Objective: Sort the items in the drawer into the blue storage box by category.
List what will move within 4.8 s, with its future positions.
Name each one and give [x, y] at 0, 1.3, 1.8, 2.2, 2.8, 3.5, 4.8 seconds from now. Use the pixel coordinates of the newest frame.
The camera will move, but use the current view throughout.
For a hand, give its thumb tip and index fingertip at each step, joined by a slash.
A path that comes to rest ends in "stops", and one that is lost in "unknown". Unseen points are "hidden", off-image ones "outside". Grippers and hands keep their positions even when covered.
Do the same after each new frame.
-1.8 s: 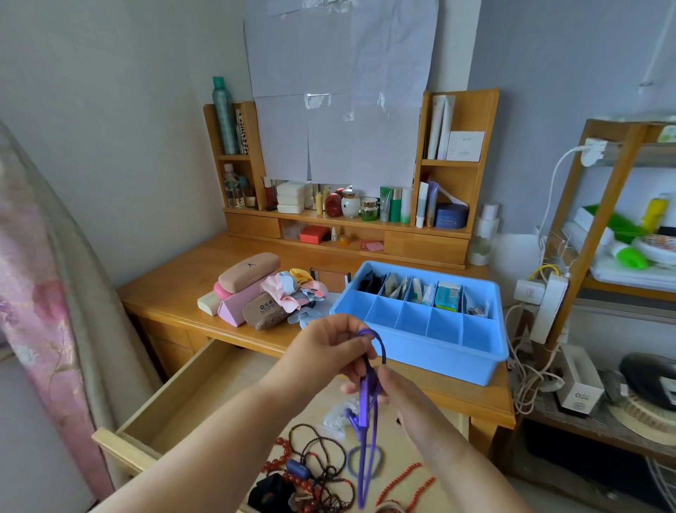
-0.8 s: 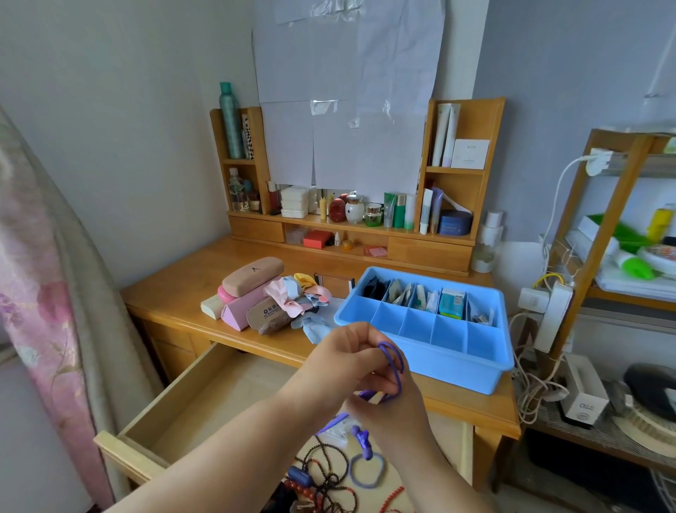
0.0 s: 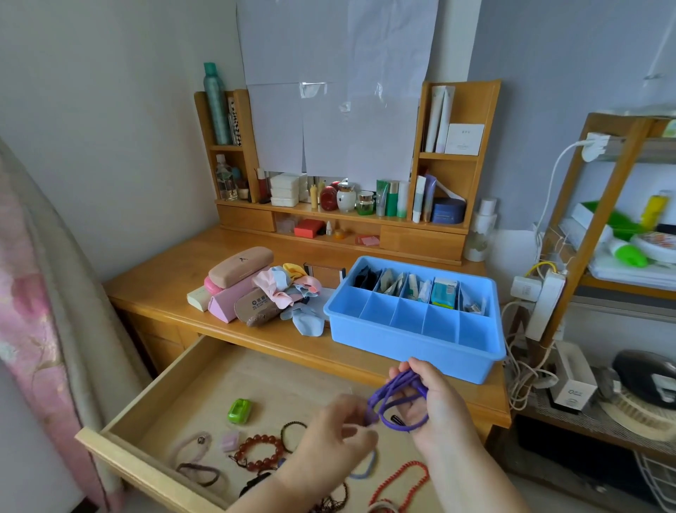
purple cord: [399, 402] [479, 341] [482, 333] [482, 341] [470, 348] [478, 334] [474, 329]
left hand: [375, 434]/[375, 421] [471, 327]/[468, 330] [481, 333]/[473, 339] [485, 348]/[483, 329] [473, 351]/[477, 331] [484, 367]/[471, 354] [462, 315]/[472, 308]
right hand: [403, 359]/[402, 363] [469, 278]/[455, 289] [485, 331]/[476, 335] [488, 337]/[481, 328] [485, 337]/[468, 341] [481, 325]/[478, 329] [477, 333]/[486, 354]

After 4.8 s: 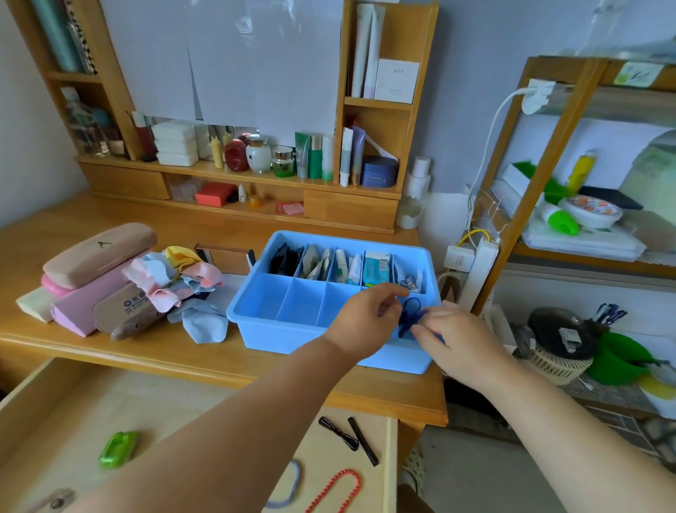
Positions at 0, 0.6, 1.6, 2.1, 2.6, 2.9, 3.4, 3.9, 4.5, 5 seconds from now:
purple cord: [409, 315] [424, 331] [419, 322] [419, 322] [419, 322] [419, 322] [419, 322] [419, 322] [419, 322] hidden
small green case: [118, 448] [118, 448] [118, 448] [124, 443] [251, 498] outside [320, 482] [416, 315] [401, 323] [401, 323]
small translucent pink case: hidden hidden [99, 495] [99, 495] [99, 495] [127, 479] [174, 452] [228, 478] [321, 417] [376, 364]
left hand: [395, 304]/[406, 294] [430, 331]/[404, 348] [177, 474]/[194, 456] [129, 445]/[123, 414] outside/[255, 448] [126, 475]/[140, 443] [182, 446]/[182, 437] [217, 482]/[238, 469] [274, 458]/[280, 452] [159, 476]/[167, 464]
right hand: [413, 325]/[423, 350] [446, 322]/[438, 332] [303, 478]/[292, 456] [237, 463]/[234, 431] [243, 464]/[227, 468] [274, 505]/[277, 505] [310, 460]/[297, 477] [404, 306]/[423, 300] [312, 416]/[307, 399] [408, 319]/[414, 311]

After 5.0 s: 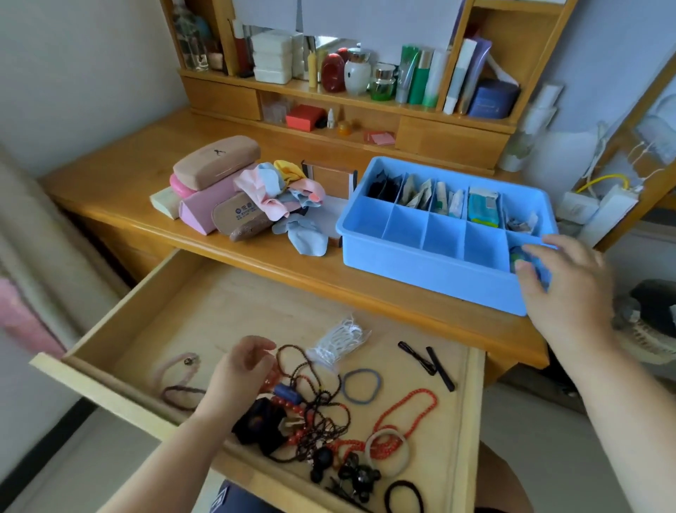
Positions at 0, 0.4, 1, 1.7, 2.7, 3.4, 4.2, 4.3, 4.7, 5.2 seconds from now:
small translucent pink case: [486, 296] [522, 272] stops
dark blue oblong case: [287, 393] [287, 403] [357, 378] hidden [529, 256] stops
blue hair tie: [361, 385] [361, 385] [361, 385] [361, 385] [433, 415] [419, 389] [369, 355] [376, 309] [369, 219] [358, 231]
beige hair tie: [388, 452] [388, 452] [388, 452] [388, 452] [388, 452] [389, 456] [376, 380] [383, 318] [373, 224] [362, 232]
left hand: [268, 358]/[275, 349] [284, 413]/[281, 387] [348, 386]/[354, 376] [295, 363]/[300, 350] [362, 224]/[373, 220] [419, 392]/[417, 392] [375, 371]/[389, 330] [380, 308]/[381, 288] [360, 213]/[365, 216] [320, 308]/[322, 315]
right hand: [525, 258]/[531, 252] [366, 454]/[360, 429] [359, 382]/[358, 358] [502, 253]/[509, 246] [426, 351]/[421, 347] [444, 406]/[432, 394] [434, 413]/[428, 404] [434, 418]/[429, 408] [431, 424]/[426, 417] [430, 413]/[425, 405]

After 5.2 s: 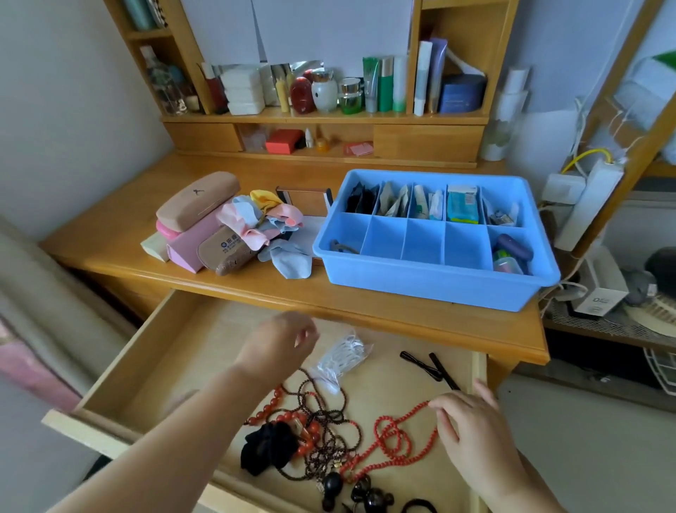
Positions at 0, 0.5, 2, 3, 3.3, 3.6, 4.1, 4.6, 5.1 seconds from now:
black hair tie: [418, 507] [418, 507] [365, 421] [356, 331] [360, 207] [354, 242] [354, 242] [354, 242] hidden
mauve hair tie: [189, 436] [189, 436] [216, 449] [352, 330] [353, 212] [349, 243] [349, 243] [349, 243] hidden
black looped hair clip: [420, 366] [420, 366] [420, 366] [420, 366] [420, 366] [420, 366] [422, 356] [389, 385] [347, 235]
black straight hair clip: [444, 372] [444, 372] [444, 372] [444, 372] [444, 372] [444, 372] [424, 384] [401, 398] [347, 197]
left hand: [311, 330]/[313, 337] [287, 383]/[297, 385] [218, 425]/[208, 434] [312, 360]/[313, 359] [285, 380]/[291, 373] [283, 384]/[290, 375] [292, 391]/[300, 384] stops
right hand: [439, 423]/[430, 415] [418, 455]/[423, 457] [366, 427]/[365, 437] [353, 331]/[344, 325] [351, 212]/[347, 194] [355, 223]/[347, 230] [443, 373]/[431, 352] [396, 400]/[387, 387] [349, 219]/[347, 214]

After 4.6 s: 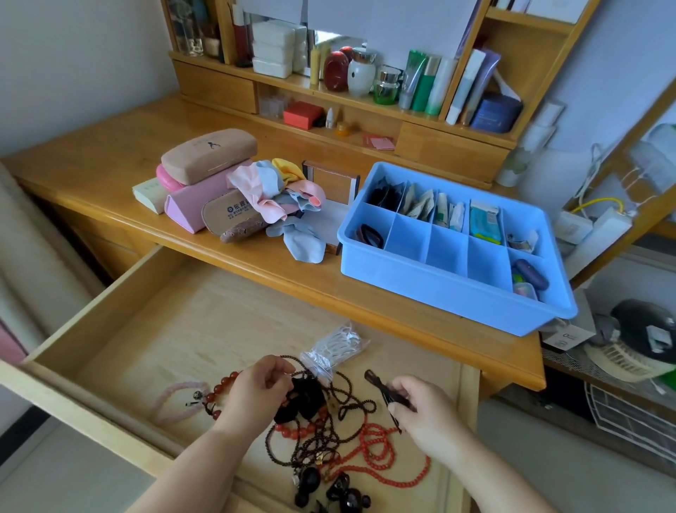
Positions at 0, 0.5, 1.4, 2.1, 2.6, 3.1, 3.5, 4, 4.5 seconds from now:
black fabric scrunchie: [301, 399] [301, 399] [305, 399] [266, 367] [274, 375] [267, 384] stops
black looped hair clip: [382, 387] [374, 228] hidden hidden hidden hidden hidden hidden hidden
black straight hair clip: [396, 402] [388, 188] hidden hidden hidden hidden hidden hidden hidden
long black hair clip: outside outside outside outside outside outside outside outside [348, 478]
black bear keychain: [348, 494] [348, 494] [348, 494] [348, 494] [348, 494] [348, 494] [347, 496] [367, 451] hidden
black figurine charm: [308, 480] [308, 480] [308, 480] [308, 480] [308, 480] [308, 480] [315, 469] [330, 433] [326, 432]
left hand: [283, 379]/[293, 375] [283, 379]/[295, 375] [304, 405]/[327, 402] [262, 375]/[270, 349] [278, 374]/[289, 358] [290, 389]/[307, 390] [309, 482]/[318, 446] [315, 415]/[328, 418] [288, 384]/[302, 381]
right hand: [388, 404]/[380, 388] [381, 212]/[380, 207] [353, 402]/[347, 400] [347, 387]/[333, 379] [348, 326]/[352, 322] [370, 224]/[373, 225] outside/[345, 472] [340, 495]/[335, 495] [342, 477]/[338, 468]

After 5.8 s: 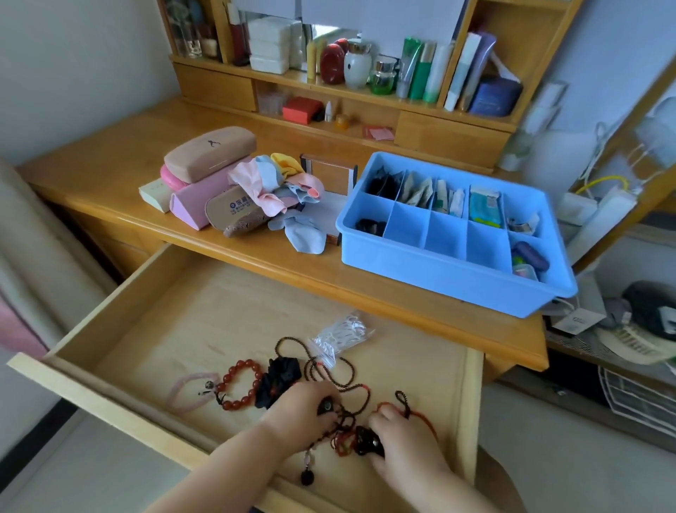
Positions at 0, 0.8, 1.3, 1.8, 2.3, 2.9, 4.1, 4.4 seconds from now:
black bear keychain: [368, 441] [483, 166] [413, 198] [399, 235] [393, 236] stops
black figurine charm: [326, 406] [324, 361] [303, 380] [308, 383] [324, 339] [411, 189] [408, 240] [408, 240]
round black pendant: [307, 477] hidden hidden hidden hidden hidden [316, 467] [364, 353]
left hand: [334, 410]/[341, 402] [348, 379]/[363, 349] [324, 365]/[325, 355] [329, 370]/[331, 360] [333, 315]/[363, 320] [284, 340]/[299, 345] [273, 363]/[284, 363] [280, 366]/[289, 370]
right hand: [363, 449]/[365, 425] [482, 154]/[470, 162] [403, 210]/[404, 210] [390, 233]/[420, 231] [322, 348]/[316, 326] [428, 184]/[425, 178] [317, 463]/[308, 448] [362, 356]/[353, 360]

